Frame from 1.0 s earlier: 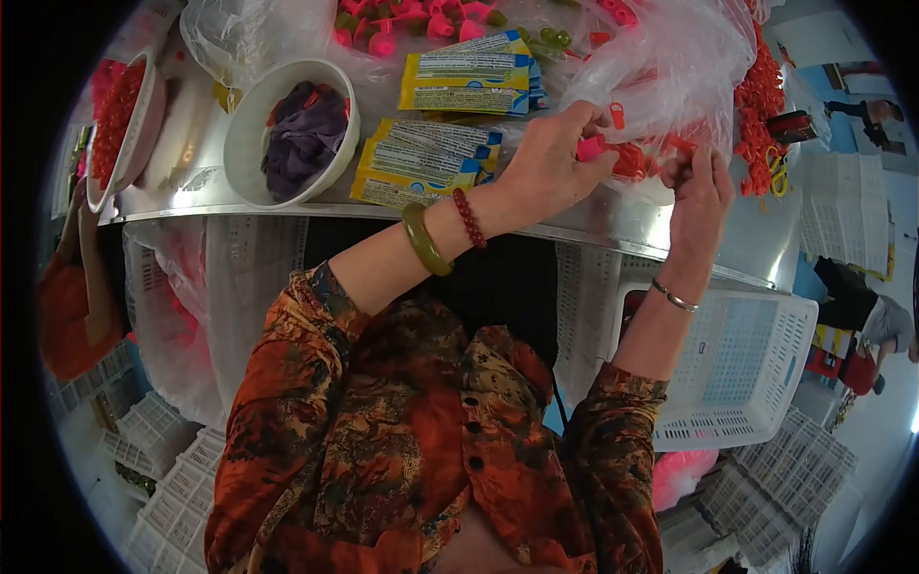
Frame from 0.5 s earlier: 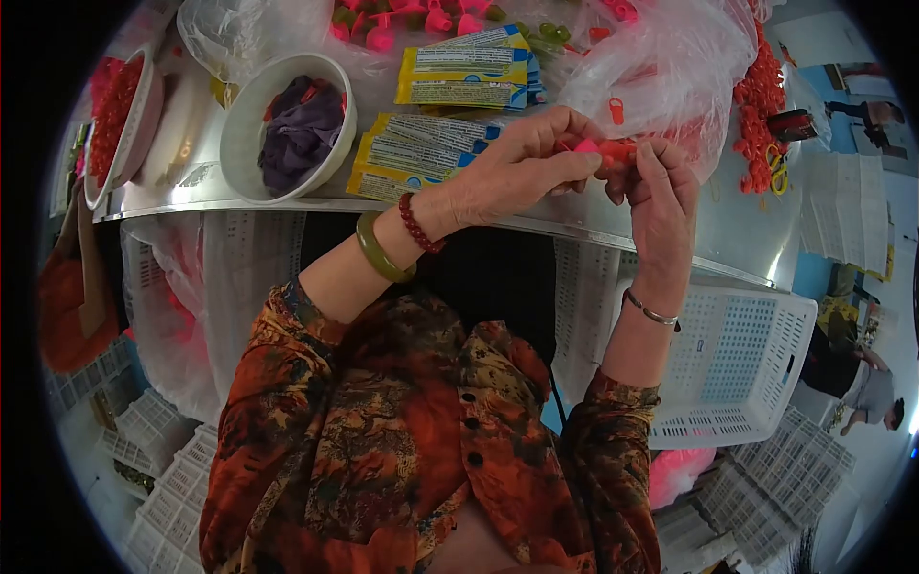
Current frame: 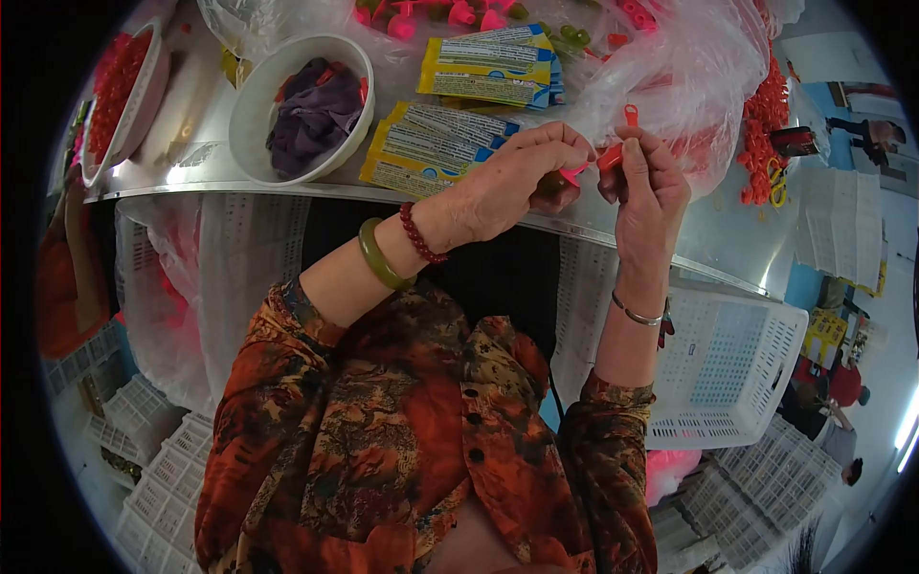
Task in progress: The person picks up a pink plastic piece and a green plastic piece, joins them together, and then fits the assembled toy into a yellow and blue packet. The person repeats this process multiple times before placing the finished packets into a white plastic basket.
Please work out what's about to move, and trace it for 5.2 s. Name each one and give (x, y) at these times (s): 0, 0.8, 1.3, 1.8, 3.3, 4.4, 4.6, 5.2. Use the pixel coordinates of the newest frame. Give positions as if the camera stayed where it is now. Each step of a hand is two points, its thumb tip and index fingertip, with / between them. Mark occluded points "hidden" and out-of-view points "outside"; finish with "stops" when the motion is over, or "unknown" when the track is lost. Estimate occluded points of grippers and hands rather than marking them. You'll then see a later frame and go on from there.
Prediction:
pink and green plastic toy piece: (566, 177) (539, 188) (533, 188) (539, 179) (527, 161) (507, 175) hidden hidden
small red plastic piece: (610, 156) (575, 171) (563, 177) (561, 167) hidden hidden hidden hidden
yellow and blue packet: (414, 174) (414, 174) (414, 174) (414, 174) (435, 155) (431, 167) (442, 183) (457, 195)
left hand: (580, 141)/(586, 160) (558, 151)/(564, 184) (551, 147)/(556, 180) (551, 132)/(556, 173) (454, 173)/(458, 159) (468, 181)/(470, 174) (473, 199)/(476, 185) (445, 209)/(450, 198)
right hand: (632, 142)/(616, 136) (585, 168)/(578, 157) (573, 175)/(575, 163) (554, 173)/(554, 162) (549, 156)/(543, 161) (519, 170)/(516, 169) (517, 192)/(521, 165) (485, 228)/(493, 198)

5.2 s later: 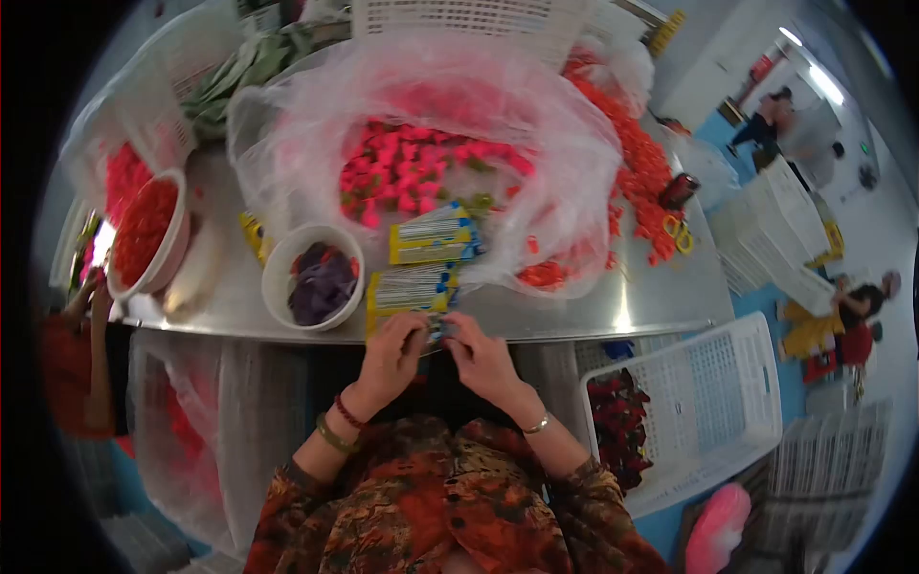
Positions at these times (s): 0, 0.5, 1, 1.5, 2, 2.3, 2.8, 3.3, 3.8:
yellow and blue packet: (428, 329) (438, 325) (423, 317) (416, 325) (470, 339) (614, 326) (674, 417) hidden hidden
left hand: (421, 334)/(422, 324) (435, 338)/(439, 334) (433, 325)/(436, 322) (430, 328)/(434, 322) (456, 356)/(455, 349) (465, 356)/(469, 350) (498, 348)/(501, 343) (498, 346)/(481, 345) (349, 207)/(348, 186)
right hand: (450, 343)/(449, 321) (446, 346)/(449, 315) (447, 339)/(451, 311) (440, 345)/(437, 317) (505, 352)/(489, 333) (627, 319)/(615, 308) (687, 426)/(687, 419) (628, 382)/(623, 387) (599, 196)/(616, 174)

